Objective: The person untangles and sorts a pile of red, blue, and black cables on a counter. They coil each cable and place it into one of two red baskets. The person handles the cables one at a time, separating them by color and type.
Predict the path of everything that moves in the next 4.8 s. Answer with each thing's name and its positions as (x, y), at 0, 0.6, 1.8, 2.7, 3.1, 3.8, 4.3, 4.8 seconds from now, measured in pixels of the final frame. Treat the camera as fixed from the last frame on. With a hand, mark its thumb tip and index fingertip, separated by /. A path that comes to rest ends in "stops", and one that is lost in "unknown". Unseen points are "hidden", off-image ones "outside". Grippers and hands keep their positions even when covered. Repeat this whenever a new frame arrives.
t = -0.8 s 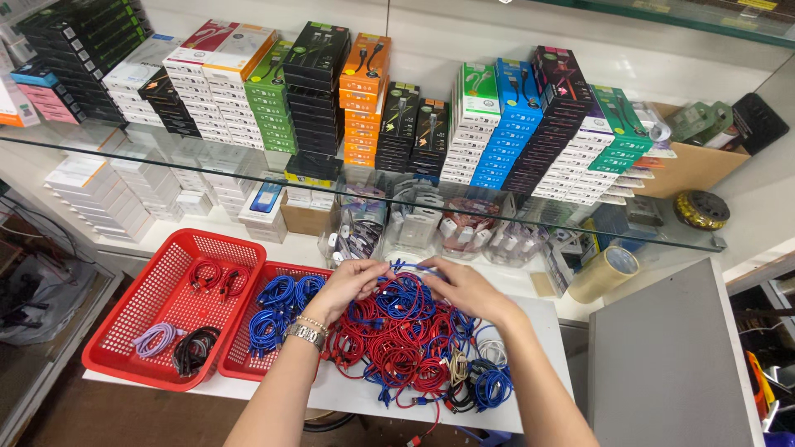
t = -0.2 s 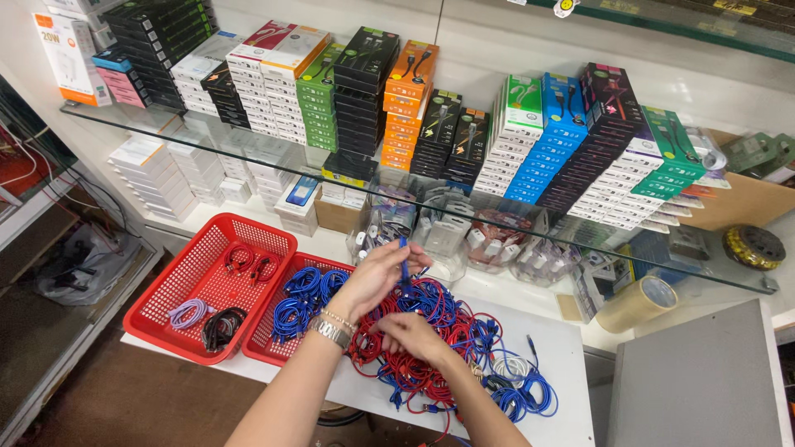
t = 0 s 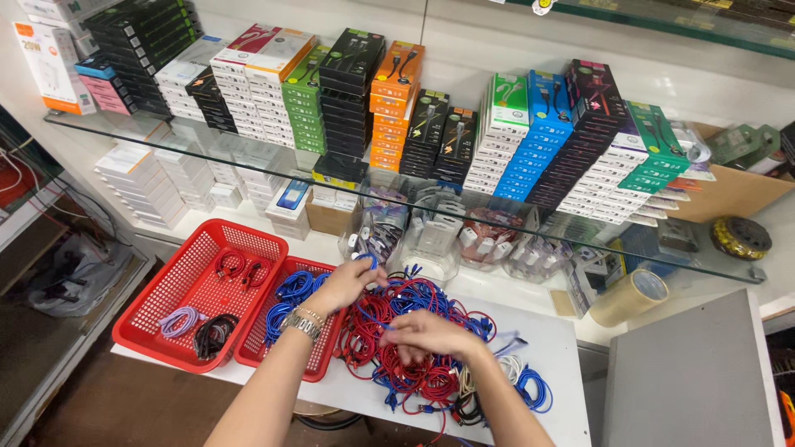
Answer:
blue charging cable: (371, 264) (393, 263) (387, 250) (356, 239) (387, 281) (418, 309) (369, 239) (411, 287)
left hand: (379, 269)/(386, 276) (395, 248)/(407, 254) (380, 233)/(389, 235) (343, 220)/(355, 215) (398, 304)/(392, 292) (416, 313)/(411, 332) (386, 241)/(392, 248) (410, 270)/(422, 282)
right hand: (392, 335)/(388, 345) (398, 329)/(386, 335) (406, 326)/(413, 342) (435, 310)/(427, 319) (449, 293)/(438, 307) (515, 258)/(505, 268) (389, 336)/(392, 360) (430, 302)/(428, 306)

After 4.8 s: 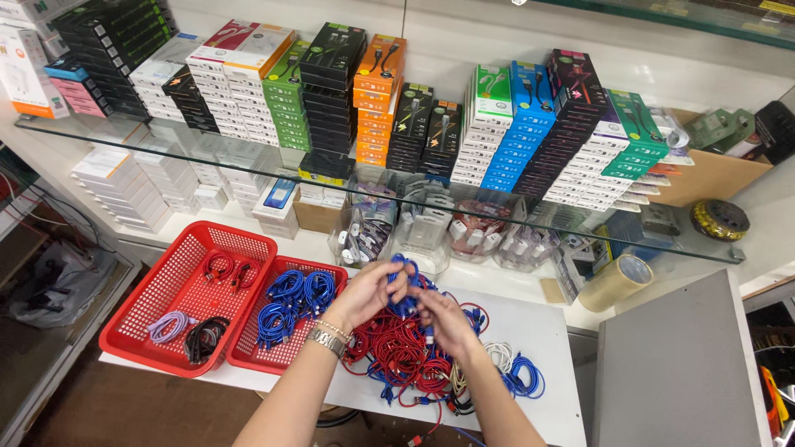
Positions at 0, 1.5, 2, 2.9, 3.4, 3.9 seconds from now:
blue charging cable: (401, 281) (407, 276) (402, 279) (405, 295) (324, 305) (285, 317)
left hand: (399, 263)/(411, 275) (418, 272)/(414, 277) (391, 277)/(386, 278) (396, 290)/(395, 284) (321, 307)/(312, 300) (283, 330)/(268, 324)
right hand: (421, 295)/(418, 299) (421, 284)/(415, 283) (414, 279)/(418, 267) (418, 281)/(405, 282) (340, 299)/(337, 290) (296, 311)/(293, 301)

